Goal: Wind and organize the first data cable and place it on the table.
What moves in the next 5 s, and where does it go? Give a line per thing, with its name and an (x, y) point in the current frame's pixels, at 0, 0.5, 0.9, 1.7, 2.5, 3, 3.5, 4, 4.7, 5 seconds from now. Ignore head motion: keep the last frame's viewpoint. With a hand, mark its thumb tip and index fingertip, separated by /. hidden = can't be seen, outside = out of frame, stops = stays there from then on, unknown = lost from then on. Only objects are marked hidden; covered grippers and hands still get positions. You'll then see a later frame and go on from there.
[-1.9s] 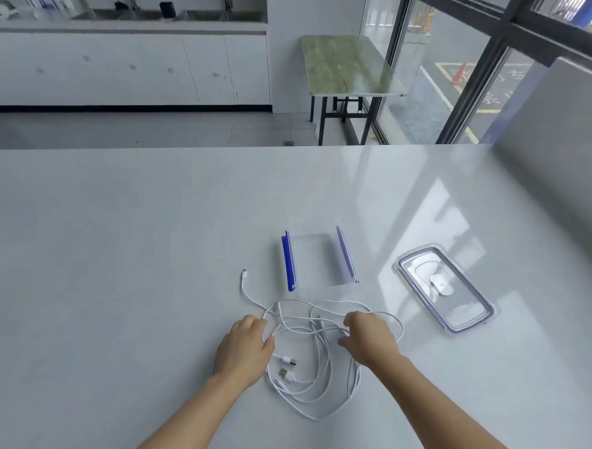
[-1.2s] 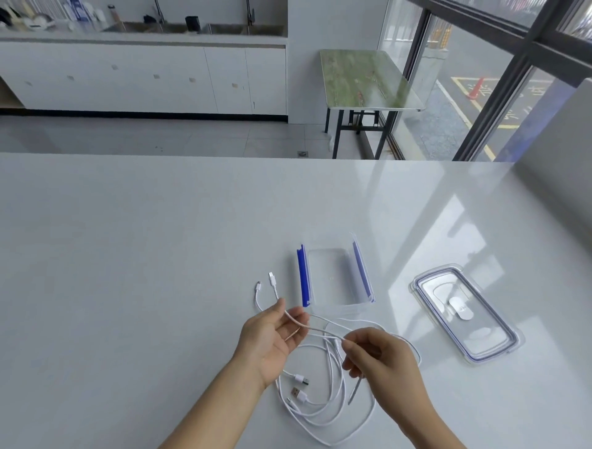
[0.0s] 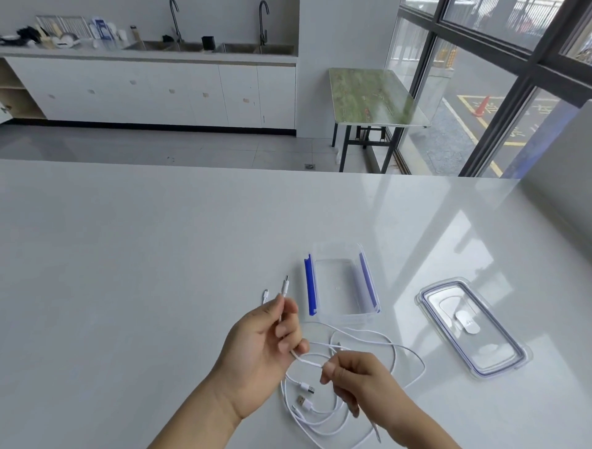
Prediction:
white USB data cable: (313, 363) (319, 333) (291, 336) (307, 353) (293, 339) (290, 342) (272, 304) (313, 353) (285, 313) (290, 317)
left hand: (284, 293)/(296, 312) (314, 344)/(328, 366) (266, 290)/(305, 296) (277, 299)/(334, 346) (230, 265)/(325, 302) (255, 279)/(331, 328) (204, 251)/(301, 261) (280, 283)/(351, 353) (244, 266)/(315, 278) (284, 277)/(321, 279)
right hand: (322, 367)/(325, 387) (314, 297)/(322, 314) (294, 358)/(286, 341) (298, 289)/(309, 299) (321, 342)/(328, 351) (282, 307)/(288, 310) (298, 395)/(290, 398) (318, 301)/(312, 303) (295, 352)/(308, 357) (303, 366)/(294, 362)

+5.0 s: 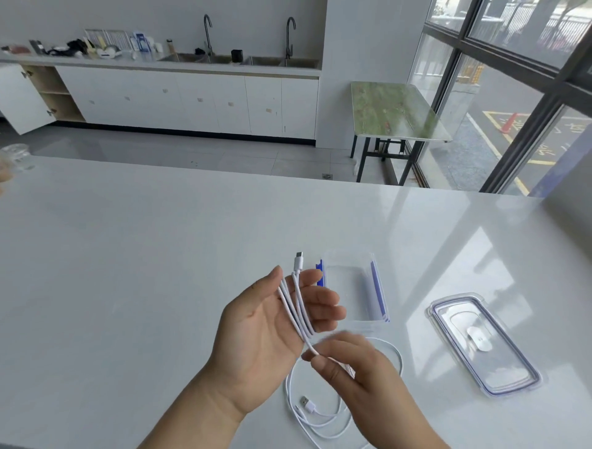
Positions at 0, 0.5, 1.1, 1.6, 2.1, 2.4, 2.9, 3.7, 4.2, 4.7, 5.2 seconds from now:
white USB data cable: (298, 310) (309, 326) (306, 312) (317, 291) (313, 289) (316, 296) (325, 290) (318, 293) (316, 294) (336, 303) (337, 299)
left hand: (294, 270)/(328, 276) (326, 333)/(335, 330) (323, 326)/(351, 342) (321, 322)/(332, 330) (314, 291)/(314, 281) (300, 281)/(314, 286) (306, 273)/(321, 280) (301, 277)/(314, 279) (300, 280)/(311, 290) (316, 294)/(334, 303) (319, 284)/(332, 291)
right hand: (307, 358)/(300, 355) (329, 312)/(316, 343) (316, 313)/(311, 319) (329, 303)/(327, 295) (330, 295)/(330, 282) (334, 294)/(332, 276) (356, 315)/(342, 300) (339, 298)/(333, 264) (335, 297)/(333, 287) (361, 274)/(361, 269) (359, 295)/(358, 309)

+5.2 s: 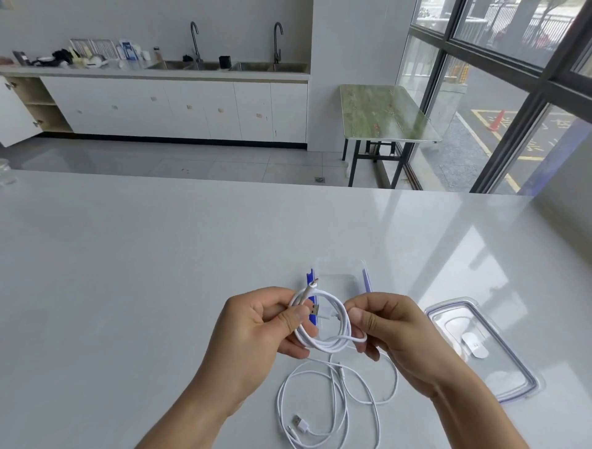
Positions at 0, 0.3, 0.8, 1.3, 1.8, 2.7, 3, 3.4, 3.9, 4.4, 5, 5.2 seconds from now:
white USB data cable: (322, 319) (323, 329) (318, 338) (329, 339) (319, 346) (308, 350) (306, 353) (299, 354) (283, 352) (224, 356) (200, 325) (201, 323)
left hand: (302, 305)/(315, 313) (301, 312)/(315, 318) (304, 325)/(313, 332) (312, 326)/(320, 340) (311, 323)/(306, 325) (298, 335)/(310, 339) (296, 333)/(311, 344) (289, 335)/(304, 339) (271, 346)/(279, 327) (212, 361)/(214, 346) (185, 334)/(193, 327) (188, 332)/(198, 320)
right hand: (346, 313)/(345, 328) (334, 305)/(325, 317) (312, 333)/(314, 319) (350, 295)/(345, 299) (322, 340)/(322, 342) (307, 344)/(310, 318) (311, 337)/(313, 328) (300, 339)/(304, 322) (301, 344)/(291, 342) (243, 344)/(235, 348) (219, 324)/(220, 331) (219, 321)/(225, 327)

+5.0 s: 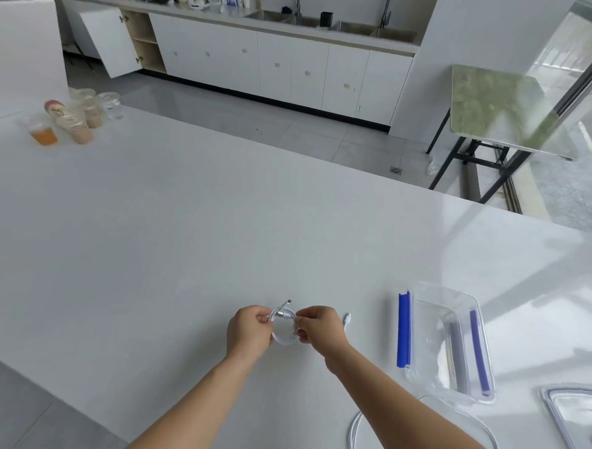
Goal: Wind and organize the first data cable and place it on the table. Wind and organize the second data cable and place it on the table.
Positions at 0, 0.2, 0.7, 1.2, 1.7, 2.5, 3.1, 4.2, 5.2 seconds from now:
white USB data cable: (284, 326) (283, 320) (283, 320) (286, 326) (294, 339) stops
white USB data cable: (357, 428) (357, 428) (357, 428) (357, 428) (357, 428) (372, 419) (387, 405) (401, 377) (370, 383)
left hand: (265, 327)/(275, 323) (266, 323)/(277, 314) (268, 322)/(275, 316) (270, 335)/(281, 322) (329, 401)/(338, 389) (374, 367)/(373, 387) (411, 324)/(441, 341) (446, 358)/(511, 375) (346, 283)/(383, 301)
right hand: (301, 327)/(299, 335) (300, 324)/(304, 331) (305, 326)/(303, 331) (329, 342)/(321, 335) (433, 433)/(423, 423) (414, 413)/(410, 413) outside outside outside

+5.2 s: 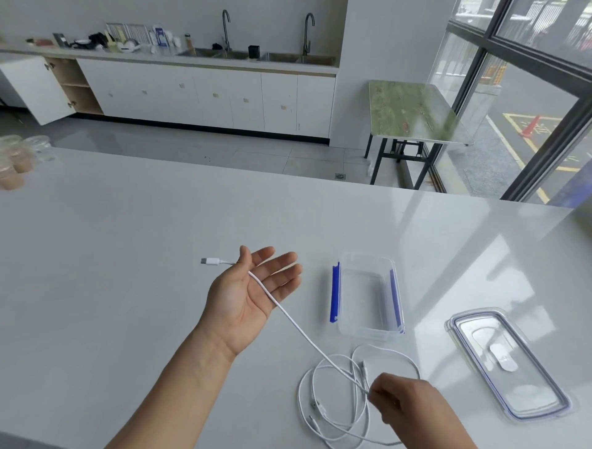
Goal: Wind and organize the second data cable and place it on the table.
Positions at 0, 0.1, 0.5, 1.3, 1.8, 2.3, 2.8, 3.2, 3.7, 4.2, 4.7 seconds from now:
white USB data cable: (324, 355) (326, 348) (324, 354) (313, 329) (329, 365) (314, 316) (317, 318) (340, 366) (338, 344) (332, 326) (327, 330)
left hand: (249, 243)/(278, 251) (251, 239)/(283, 249) (347, 300)/(359, 351) (295, 254)/(342, 261) (367, 319)/(384, 366) (300, 264)/(347, 274) (259, 243)/(350, 269) (333, 285)/(395, 361) (321, 276)/(385, 308) (298, 259)/(362, 287) (306, 244)/(396, 294)
right hand: (368, 398)/(375, 408) (372, 386)/(382, 392) (369, 317)/(374, 329) (325, 366)/(320, 353) (349, 307)/(369, 314) (325, 343)/(310, 333) (329, 383)/(329, 401) (349, 301)/(346, 296) (375, 318)/(378, 320) (350, 356)/(349, 345) (364, 355)/(369, 368)

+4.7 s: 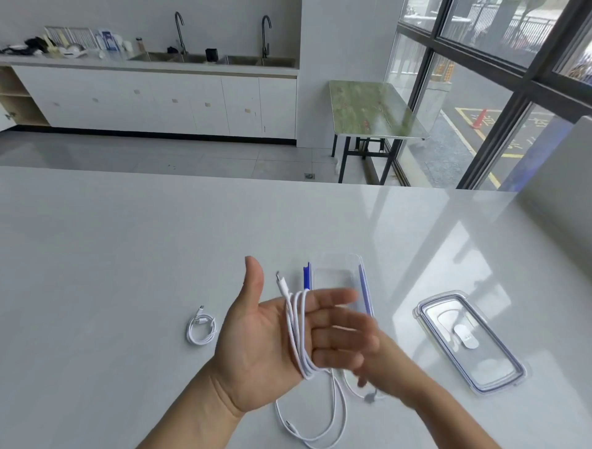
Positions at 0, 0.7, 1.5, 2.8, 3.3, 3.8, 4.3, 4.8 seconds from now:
white USB data cable: (298, 333) (307, 335) (301, 316) (323, 326) (319, 334) (354, 319) (332, 291) (344, 302)
left hand: (260, 252)/(354, 292) (291, 277)/(350, 307) (327, 336)/(326, 306) (340, 360)/(349, 367) (332, 357)/(346, 374) (352, 327)/(355, 310) (316, 297)/(327, 297) (331, 310)/(341, 311)
right hand: (333, 354)/(339, 366) (345, 338)/(348, 330) (333, 342)/(332, 355) (345, 324)/(333, 325) (347, 307)/(336, 322) (373, 303)/(366, 317) (350, 342)/(352, 340) (354, 328)/(359, 297)

